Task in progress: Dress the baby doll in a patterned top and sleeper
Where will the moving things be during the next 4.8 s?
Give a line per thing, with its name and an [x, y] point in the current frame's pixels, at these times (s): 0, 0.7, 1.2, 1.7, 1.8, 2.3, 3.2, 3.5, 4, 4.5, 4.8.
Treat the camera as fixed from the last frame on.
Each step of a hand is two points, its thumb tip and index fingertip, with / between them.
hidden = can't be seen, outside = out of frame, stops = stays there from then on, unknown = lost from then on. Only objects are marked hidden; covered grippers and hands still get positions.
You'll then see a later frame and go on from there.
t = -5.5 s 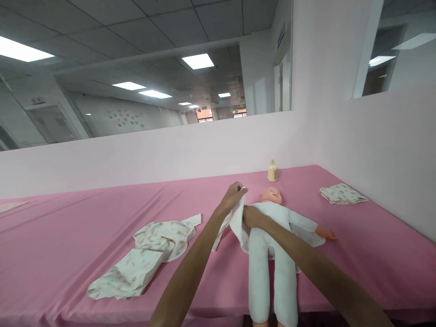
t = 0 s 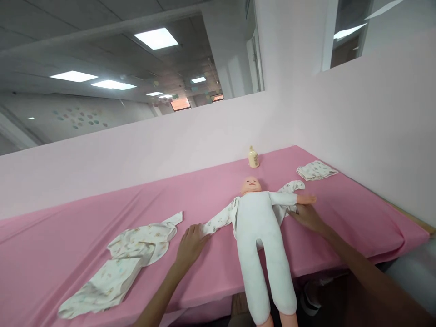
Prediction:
patterned long-sleeved baby top: [233, 213] [233, 213] [236, 207] [269, 210] [270, 210] [271, 211] [279, 204] [282, 203] [263, 205] [256, 205] [256, 208]
left hand: [206, 235]/[203, 233] [190, 230]/[198, 224] [283, 205]/[285, 190] [284, 187]/[284, 177] [283, 184]/[282, 175] [289, 187]/[284, 190] [289, 195]/[284, 196] unknown
right hand: [290, 211]/[289, 209] [290, 210]/[289, 208] [286, 198]/[285, 199] [274, 202]/[275, 192] [275, 196]/[273, 194] [271, 195]/[274, 191] [290, 192]/[286, 194] [282, 206]/[277, 205] [287, 237]/[287, 240] [277, 224]/[274, 232] [271, 235]/[276, 242]

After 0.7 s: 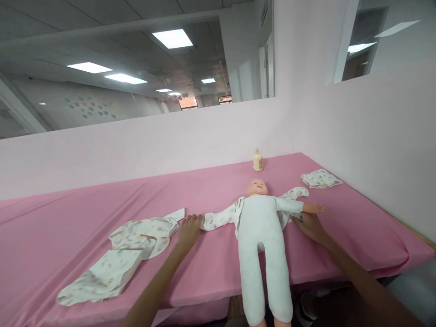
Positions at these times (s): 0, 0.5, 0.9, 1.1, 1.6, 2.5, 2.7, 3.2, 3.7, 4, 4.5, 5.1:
patterned long-sleeved baby top: [236, 213] [240, 207] [272, 214] [273, 214] [274, 215] [283, 208] [287, 208] [268, 208] [261, 207] [262, 210] [253, 223] [251, 219]
left hand: [193, 226]/[200, 221] [288, 209]/[291, 195] [290, 192]/[291, 182] [289, 188]/[288, 180] [295, 192]/[289, 194] [293, 201]/[289, 201] unknown
right hand: [293, 216]/[293, 214] [290, 204]/[289, 204] [277, 206]/[279, 196] [279, 201]/[277, 198] [275, 199]/[278, 195] [295, 198]/[291, 199] [287, 211]/[282, 209] [290, 242]/[290, 245] [283, 228]/[278, 235] [276, 238]/[281, 246] [267, 206]/[269, 208] [261, 191]/[262, 196]

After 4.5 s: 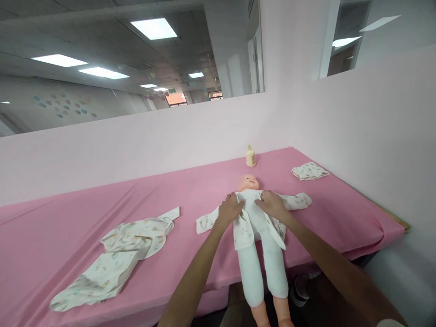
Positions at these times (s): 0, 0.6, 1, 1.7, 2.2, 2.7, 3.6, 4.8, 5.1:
left hand: [241, 200]/[237, 200] [234, 190]/[236, 192] [235, 199]/[233, 204] [244, 195]/[247, 197] [246, 194]/[249, 196] [246, 194]/[250, 195] [251, 194]/[253, 194] [247, 192]/[249, 196] [247, 191]/[246, 198]
right hand: [260, 199]/[262, 201] [254, 185]/[254, 191] [252, 189]/[252, 193] [255, 189]/[252, 191] [253, 191]/[247, 190] [251, 193]/[246, 192] [252, 193]/[249, 185] [254, 197]/[244, 195] [253, 199]/[243, 197]

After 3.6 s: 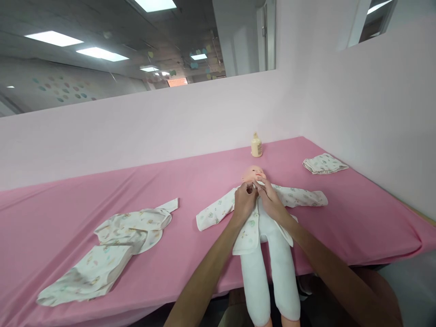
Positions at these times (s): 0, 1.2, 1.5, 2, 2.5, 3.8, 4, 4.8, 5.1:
patterned long-sleeved baby top: [256, 212] [254, 211] [254, 211] [255, 201] [256, 196] [259, 196] stops
left hand: [257, 188]/[259, 189] [252, 186]/[255, 190] [252, 185]/[251, 192] [253, 202]/[254, 195] [248, 198]/[250, 202] [254, 204]/[261, 207] [253, 205]/[261, 206] [257, 205]/[261, 202] [259, 201]/[258, 193]
right hand: [259, 187]/[255, 178] [261, 193]/[249, 189] [260, 194]/[248, 192] [263, 198]/[258, 195] [269, 201]/[267, 204] [264, 202]/[260, 200] [264, 204]/[260, 200] [265, 207]/[257, 204] [263, 208]/[254, 207]

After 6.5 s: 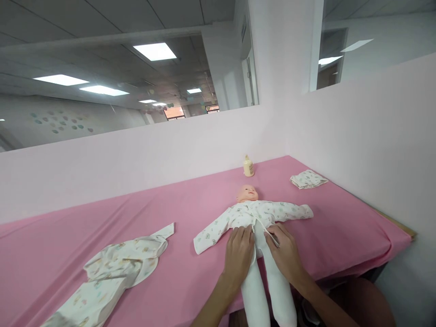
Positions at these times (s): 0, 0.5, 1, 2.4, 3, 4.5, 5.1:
left hand: [248, 235]/[253, 231] [246, 231]/[251, 227] [252, 231]/[249, 229] [254, 234]/[259, 234] [255, 236]/[260, 240] [254, 230]/[256, 225] [236, 242]/[241, 239]
right hand: [267, 233]/[265, 237] [265, 232]/[264, 238] [265, 232]/[263, 239] [264, 233]/[259, 231] [265, 242]/[256, 231] [266, 248]/[258, 229] [275, 239]/[267, 239]

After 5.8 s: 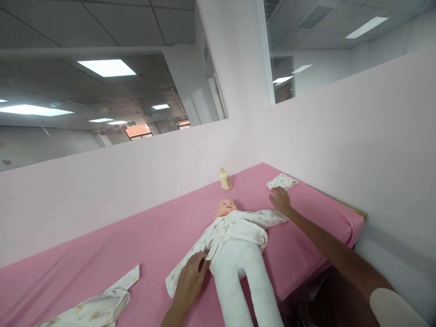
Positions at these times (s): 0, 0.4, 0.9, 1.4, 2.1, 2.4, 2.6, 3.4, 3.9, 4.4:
patterned baby sleeper pants: [282, 183] [281, 182] [263, 184] [251, 289] hidden hidden hidden hidden hidden hidden
left hand: [206, 256]/[207, 257] [201, 252]/[205, 257] [204, 253]/[204, 249] [216, 244]/[220, 267] [202, 267]/[209, 295] [180, 253]/[203, 255] [210, 269]/[213, 230] [193, 311]/[198, 301] unknown
right hand: [268, 197]/[268, 198] [279, 192]/[277, 191] [274, 177]/[273, 180] [284, 224]/[287, 241] [246, 279]/[257, 287] [273, 243]/[264, 245] [265, 222]/[258, 232] [363, 295]/[293, 235] [291, 296]/[304, 323] unknown

